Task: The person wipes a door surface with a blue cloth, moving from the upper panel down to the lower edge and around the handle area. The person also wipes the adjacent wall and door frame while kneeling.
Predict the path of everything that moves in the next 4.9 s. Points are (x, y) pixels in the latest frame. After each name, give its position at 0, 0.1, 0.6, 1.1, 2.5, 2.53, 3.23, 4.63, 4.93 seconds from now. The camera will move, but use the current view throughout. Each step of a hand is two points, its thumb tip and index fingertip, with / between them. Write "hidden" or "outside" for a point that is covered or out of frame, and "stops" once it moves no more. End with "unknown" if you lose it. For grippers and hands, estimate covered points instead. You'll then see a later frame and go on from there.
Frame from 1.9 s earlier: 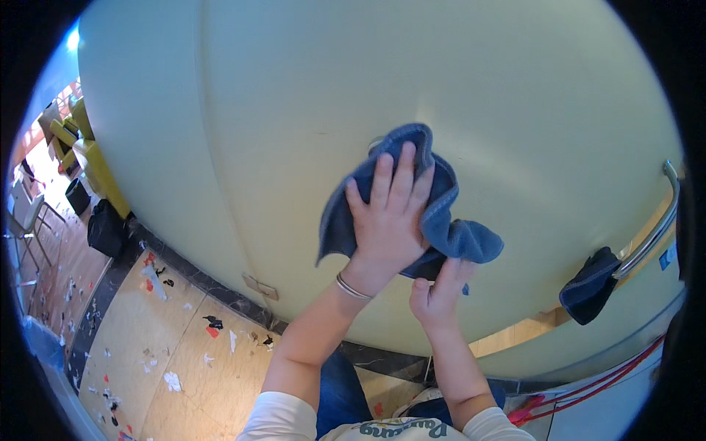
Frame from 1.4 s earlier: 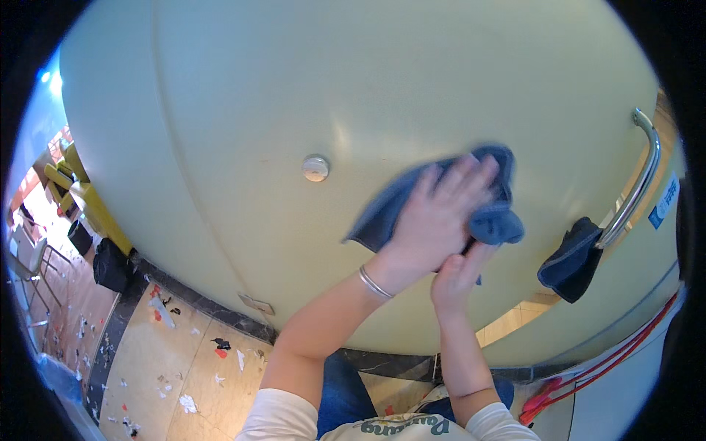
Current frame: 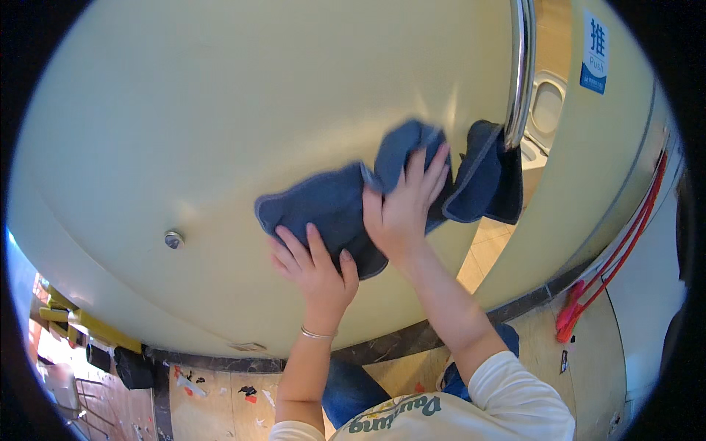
blue cleaning cloth: (359, 204) (366, 240) (262, 207) (288, 262) (359, 277) (365, 267) (410, 261) (228, 302) (221, 312)
left hand: (343, 253)/(304, 225) (357, 263)/(315, 241) (253, 195)/(189, 183) (277, 258)/(226, 259) (367, 275)/(350, 257) (373, 273)/(358, 254) (406, 279)/(395, 254) (231, 295)/(207, 303) (214, 296)/(188, 305)
right hand: (367, 185)/(396, 145) (375, 234)/(407, 203) (290, 239)/(278, 196) (320, 285)/(308, 257) (376, 273)/(373, 258) (387, 267)/(387, 251) (411, 252)/(440, 235) (237, 308)/(219, 297) (238, 313)/(218, 302)

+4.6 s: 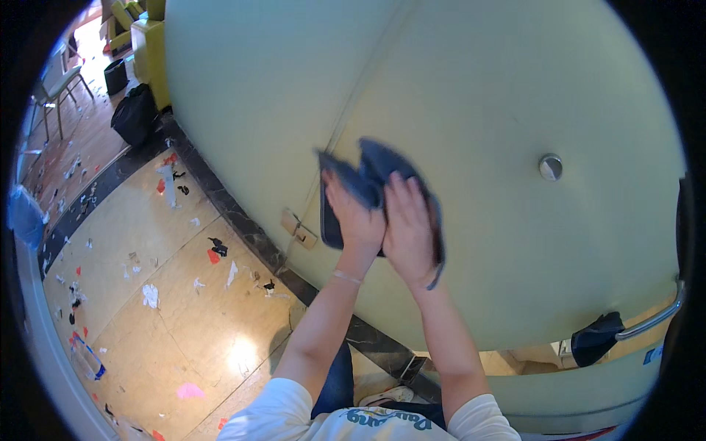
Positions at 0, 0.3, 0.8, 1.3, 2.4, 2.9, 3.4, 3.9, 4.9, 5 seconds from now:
blue cleaning cloth: (378, 198) (370, 200) (345, 225) (442, 263) (542, 380) (519, 377) (465, 379) (533, 385) (497, 402) (483, 401)
left hand: (379, 193)/(345, 168) (379, 180)/(339, 151) (344, 209)/(312, 198) (454, 264)/(432, 225) (552, 370)/(573, 368) (517, 370)/(535, 365) (454, 375)/(468, 372) (510, 386)/(525, 377) (491, 405)/(502, 406) (480, 405)/(490, 406)
right hand: (391, 217)/(389, 190) (386, 223)/(384, 193) (351, 243)/(343, 220) (451, 282)/(475, 264) (542, 391)/(548, 386) (513, 382)/(521, 379) (468, 383)/(476, 378) (538, 381)/(551, 380) (500, 401)/(502, 402) (485, 397)/(487, 399)

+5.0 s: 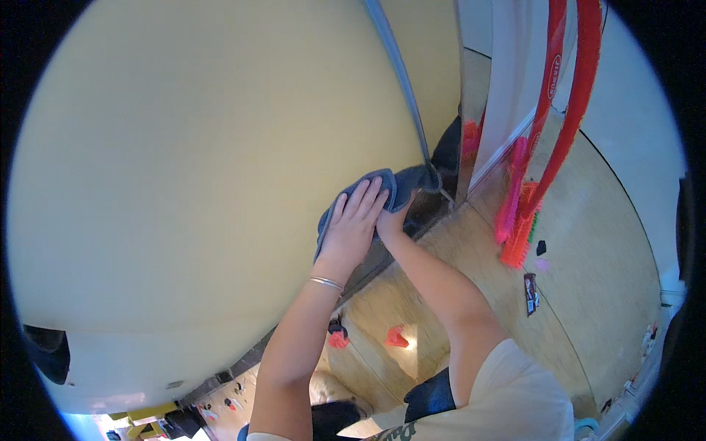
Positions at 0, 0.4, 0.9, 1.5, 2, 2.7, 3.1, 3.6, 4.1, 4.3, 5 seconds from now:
blue cleaning cloth: (377, 198) (364, 171) (393, 223) (388, 238) (378, 253) (403, 238) (412, 224) (343, 279) (382, 249) (379, 257) (342, 280)
left hand: (371, 221)/(382, 193) (356, 217)/(356, 189) (368, 244)/(382, 222) (382, 269)/(383, 245) (371, 287)/(370, 265) (384, 262)/(391, 241) (394, 251)/(403, 229) (327, 312)/(327, 295) (365, 285)/(366, 266) (365, 284)/(365, 262) (333, 309)/(334, 289)
right hand: (380, 183)/(395, 171) (356, 168)/(371, 141) (401, 202)/(407, 196) (390, 230)/(408, 218) (377, 251)/(392, 233) (403, 230)/(424, 226) (428, 203)/(440, 208) (341, 288)/(349, 264) (387, 254)/(395, 229) (383, 248)/(393, 229) (366, 272)/(362, 265)

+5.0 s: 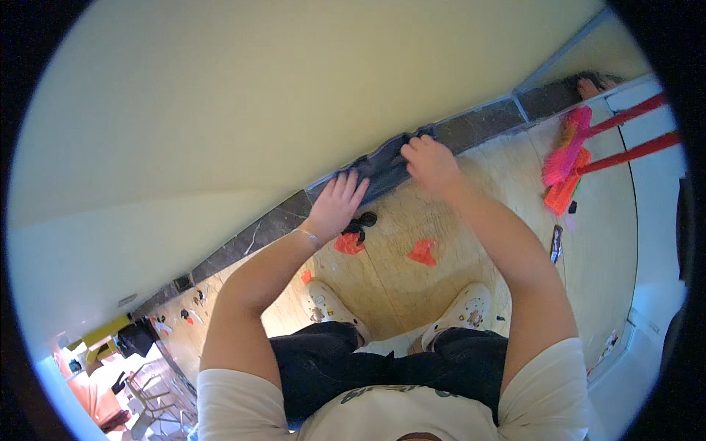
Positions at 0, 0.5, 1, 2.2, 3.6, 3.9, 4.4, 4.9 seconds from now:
blue cleaning cloth: (378, 168) (388, 159) (373, 21) (481, 73) (280, 71) (305, 164) (238, 135) (342, 173)
left hand: (354, 203)/(364, 177) (358, 200)/(359, 166) (344, 100)/(302, 48) (439, 98)/(469, 68) (267, 118)/(225, 79) (304, 189)/(266, 159) (265, 145)/(209, 122) (335, 192)/(323, 168)
right hand: (412, 164)/(409, 155) (385, 159)/(413, 128) (333, 29)/outside (488, 59)/(530, 47) (268, 128)/(236, 78) (322, 174)/(304, 161) (253, 153)/(221, 135) (354, 185)/(342, 166)

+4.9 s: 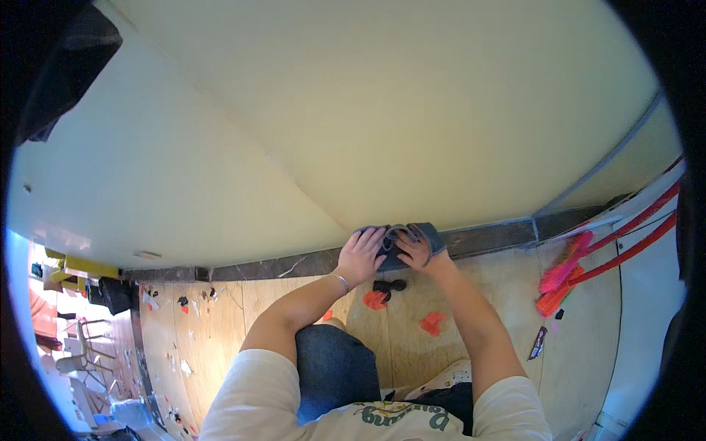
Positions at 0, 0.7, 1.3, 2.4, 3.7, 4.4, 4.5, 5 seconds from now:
blue cleaning cloth: (395, 243) (429, 95) (373, 33) hidden hidden (620, 76) (615, 63) (636, 67)
left hand: (384, 255)/(382, 234) (433, 115)/(388, 55) (377, 21)/(265, 6) unknown
right hand: (401, 255)/(397, 238) (427, 126)/(421, 90) (414, 67)/(385, 18) unknown

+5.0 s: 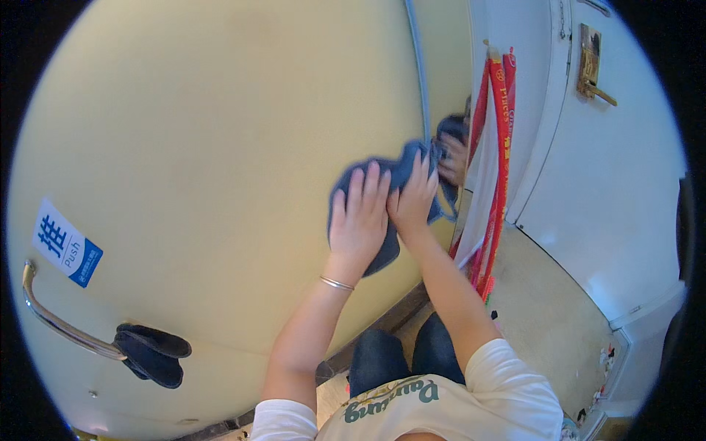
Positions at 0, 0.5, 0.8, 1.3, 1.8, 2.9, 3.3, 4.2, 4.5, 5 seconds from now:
blue cleaning cloth: (388, 201) (372, 220) (285, 185) (228, 283) (265, 303) (440, 242) (516, 202) (484, 127) (462, 177) (469, 124)
pair of red-handled brooms: (496, 187) (496, 187) (496, 187) (496, 187) (496, 187) (496, 187) (496, 194) (441, 212) (413, 219) (407, 226)
left hand: (381, 206)/(382, 178) (365, 230)/(367, 203) (273, 186)/(249, 157) (218, 273)/(167, 279) (253, 300)/(209, 308) (441, 244)/(435, 223) (490, 221)/(470, 193) (447, 205)/(443, 209) (428, 202)/(418, 200) (421, 216)/(375, 203)
right hand: (389, 184)/(417, 153) (374, 217)/(400, 187) (299, 191)/(305, 146) (256, 285)/(228, 269) (288, 301)/(269, 290) (457, 239)/(460, 226) (532, 208)/(541, 184) (491, 135)/(499, 102) (448, 175)/(454, 143) (450, 110)/(462, 61)

